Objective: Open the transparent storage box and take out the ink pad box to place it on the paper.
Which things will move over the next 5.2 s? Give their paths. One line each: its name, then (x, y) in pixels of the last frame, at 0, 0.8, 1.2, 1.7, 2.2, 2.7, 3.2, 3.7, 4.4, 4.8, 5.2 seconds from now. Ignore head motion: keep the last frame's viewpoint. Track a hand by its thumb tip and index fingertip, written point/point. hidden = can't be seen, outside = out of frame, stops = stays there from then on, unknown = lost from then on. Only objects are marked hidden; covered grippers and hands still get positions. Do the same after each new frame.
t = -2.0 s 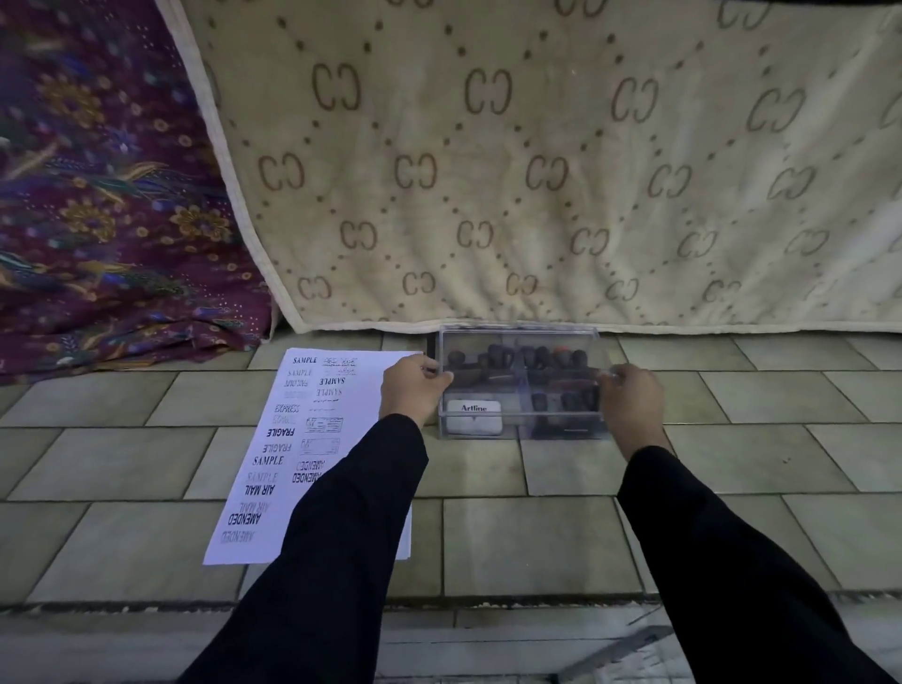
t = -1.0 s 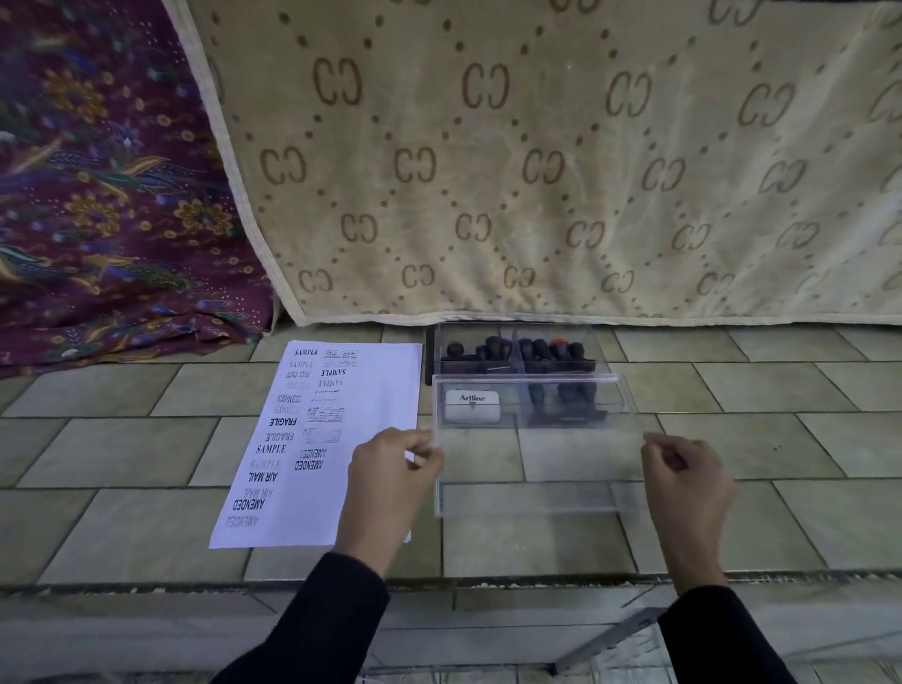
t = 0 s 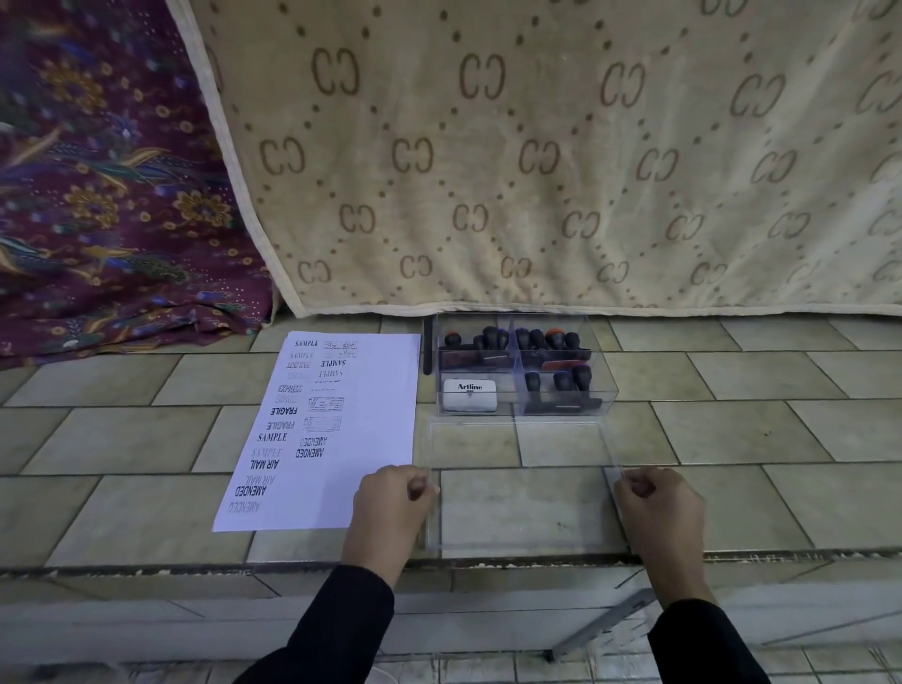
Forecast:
Artline ink pad box: (469, 394) (469, 394) (467, 393) (471, 393) (472, 371) (392, 436) (389, 459) (390, 463) (390, 462) (392, 455) (392, 448)
left hand: (430, 491)/(426, 498) (386, 439)/(385, 421) (387, 440)/(387, 422) (386, 439)/(388, 420) (378, 424)/(379, 408) (334, 409)/(347, 396) (379, 490)/(377, 429) (379, 488)/(375, 442) (379, 487)/(376, 441) (378, 494)/(368, 444) (378, 491)/(367, 448)
right hand: (624, 487)/(621, 488) (477, 383)/(477, 362) (467, 398)/(473, 377) (472, 405)/(467, 378) (479, 361)/(468, 351) (404, 420)/(396, 413) (395, 439)/(394, 429) (393, 468)/(387, 430) (399, 451)/(396, 431) (402, 403)/(404, 407) (415, 400)/(406, 397)

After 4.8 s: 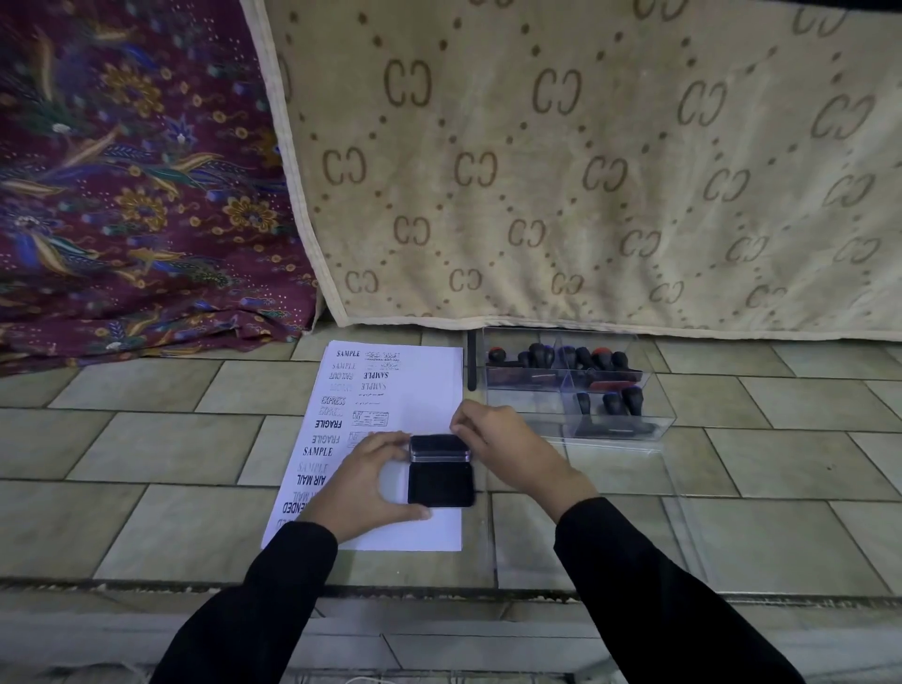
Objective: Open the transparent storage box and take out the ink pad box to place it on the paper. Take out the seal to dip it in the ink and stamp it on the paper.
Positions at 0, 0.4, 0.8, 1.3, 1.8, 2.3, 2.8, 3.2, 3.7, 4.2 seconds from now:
black stamp with blue labelled cap: (537, 355) (537, 355) (537, 355) (541, 343) (544, 331) (547, 321) (460, 439) (447, 460) stops
left hand: (430, 516)/(418, 463) (431, 515)/(416, 466) (430, 514)/(414, 469) (415, 469)/(411, 458) (387, 464)/(412, 447) (398, 472)/(416, 450) (392, 467)/(416, 455) (393, 465)/(414, 454) (356, 427)/(365, 415) (301, 440)/(318, 426)
right hand: (456, 423)/(457, 427) (468, 420)/(456, 415) (474, 435)/(464, 422) (550, 335)/(545, 334) (539, 350)/(544, 349) (540, 320)/(549, 307) (446, 440)/(455, 422) (433, 468)/(436, 442) (435, 476)/(434, 456) (434, 471)/(433, 454)

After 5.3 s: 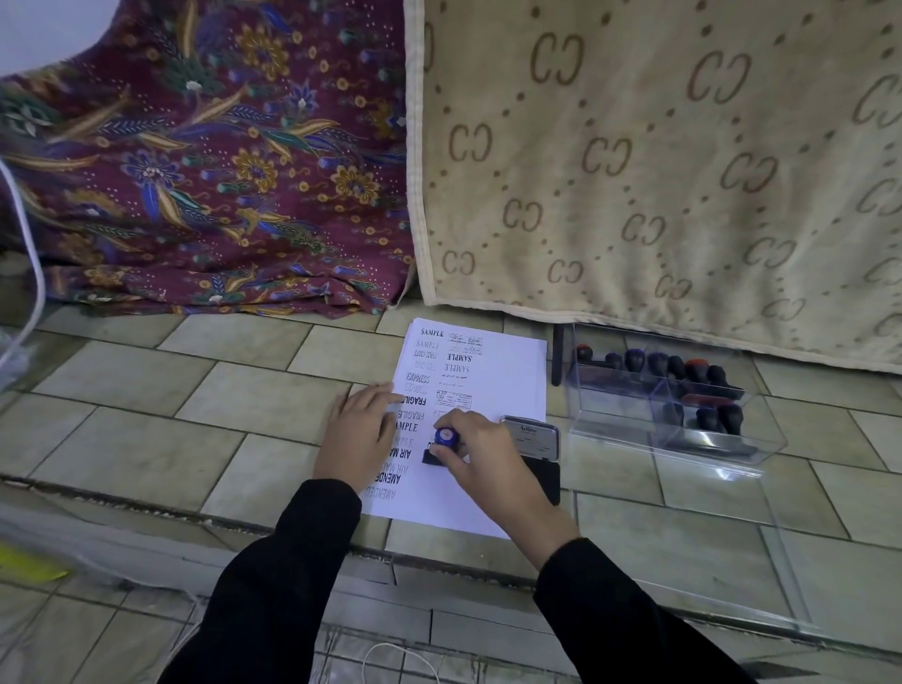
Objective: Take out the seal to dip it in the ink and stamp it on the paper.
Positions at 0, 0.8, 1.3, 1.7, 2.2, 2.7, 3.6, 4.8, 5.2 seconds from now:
black stamp with blue labelled cap: (443, 444) (439, 455) (542, 387) (535, 434) (531, 450) (490, 442) (437, 465) (644, 467) (615, 470)
right hand: (435, 439)/(438, 424) (431, 451)/(435, 444) (534, 377)/(539, 361) (520, 437)/(525, 424) (517, 451)/(522, 443) (473, 441)/(481, 427) (431, 461)/(434, 456) (632, 478)/(640, 463) (595, 493)/(599, 476)

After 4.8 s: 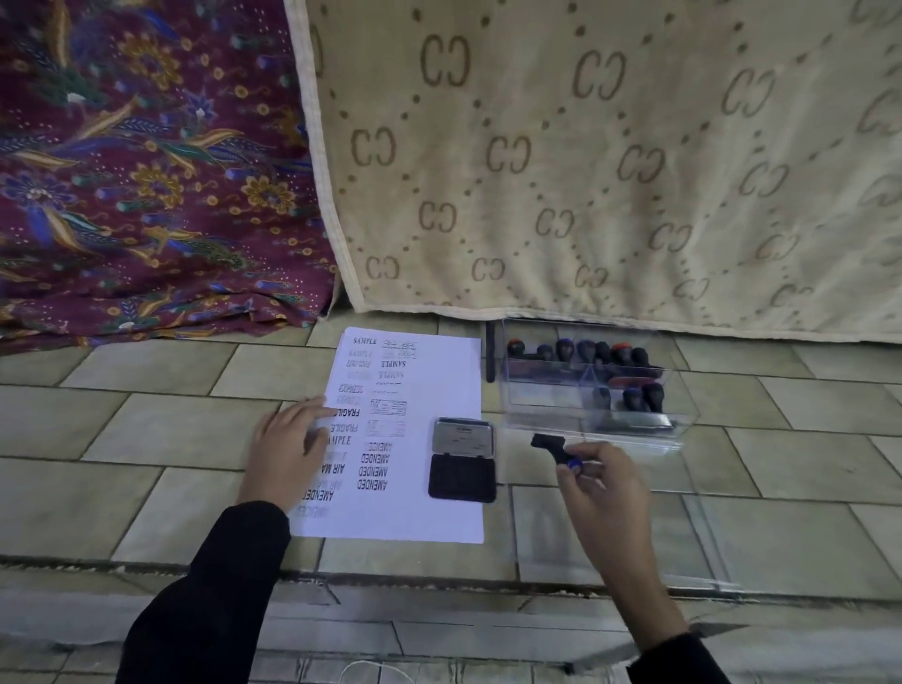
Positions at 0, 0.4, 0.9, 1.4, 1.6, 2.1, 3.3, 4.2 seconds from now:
black stamp with blue labelled cap: (561, 454) (538, 460) (524, 449) stops
black stamp with blue-violet cap: (545, 353) (545, 353) (545, 353) (545, 353) (545, 353) (548, 345) (465, 461) (446, 453)
left hand: (321, 431)/(336, 414) (321, 434)/(335, 415) (325, 431)/(339, 415) (326, 429)/(338, 413) (328, 429)/(338, 413) (328, 425)/(340, 414) (451, 498)/(444, 445) (368, 410)/(380, 395)
right hand: (559, 466)/(564, 450) (528, 484)/(530, 467) (539, 426)/(537, 417) (554, 343)/(546, 335) (552, 343)/(546, 342) (550, 343)/(544, 335) (463, 468)/(458, 445) (441, 457)/(442, 441)

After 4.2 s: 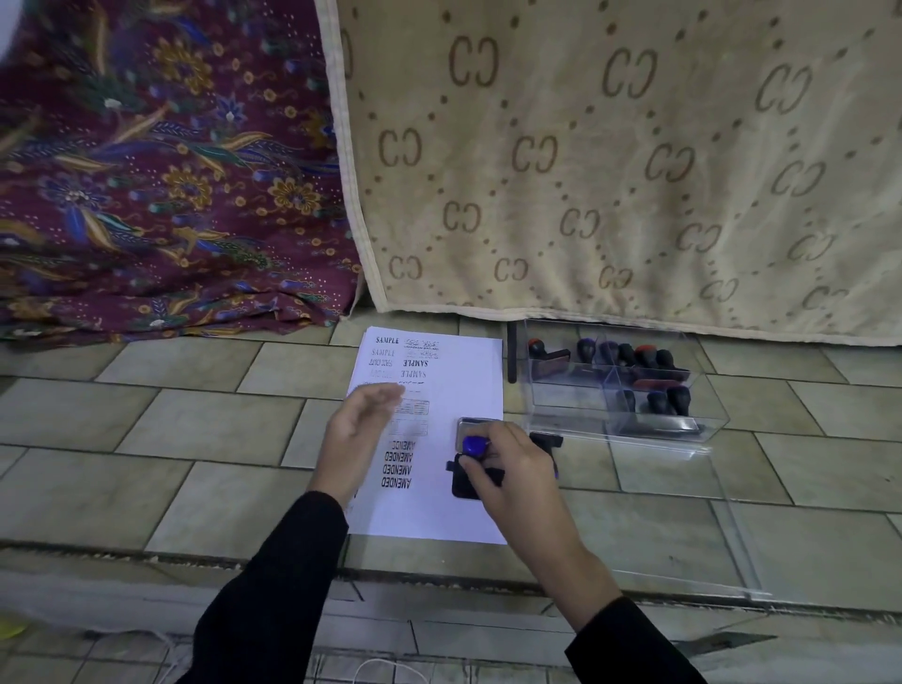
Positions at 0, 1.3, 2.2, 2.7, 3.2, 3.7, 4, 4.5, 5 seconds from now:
black stamp with blue-violet cap: (472, 453) (408, 460) (485, 462) (481, 451) (393, 490) (391, 486) (392, 492) (540, 415) (599, 467)
left hand: (393, 408)/(405, 393) (353, 425)/(370, 411) stops
right hand: (466, 456)/(468, 440) (402, 453)/(407, 440) (479, 467)/(480, 453) (469, 453)/(473, 440) (387, 487)/(391, 476) (385, 481)/(390, 477) (383, 489)/(389, 481) (534, 410)/(547, 388) (591, 486)/(589, 465)

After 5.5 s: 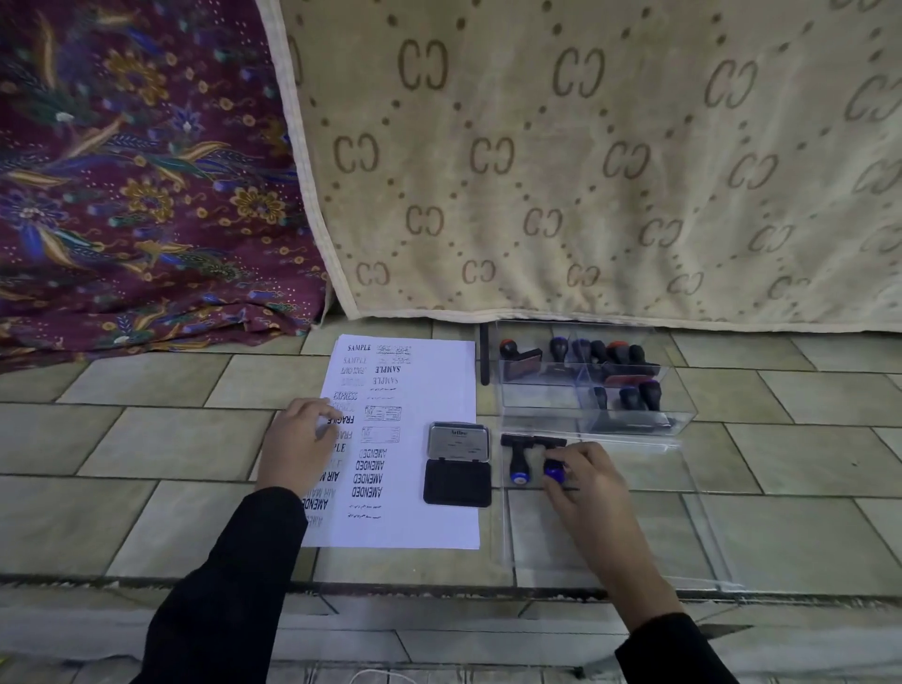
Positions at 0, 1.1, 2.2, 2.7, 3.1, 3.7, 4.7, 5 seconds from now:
black stamp with purple cap: (558, 350) hidden (469, 426) (461, 459) (460, 461) (450, 343) (432, 337) (431, 337)
left hand: (329, 430)/(345, 420) (347, 424)/(359, 408) (348, 423)/(359, 408) (347, 423)/(360, 407) (347, 422)/(356, 404) stops
right hand: (547, 480)/(544, 456) (564, 347)/(560, 333) (465, 434)/(457, 407) (452, 472)/(445, 448) (451, 470)/(445, 450) (445, 344)/(447, 329) (434, 333)/(433, 330) (433, 331)/(433, 329)

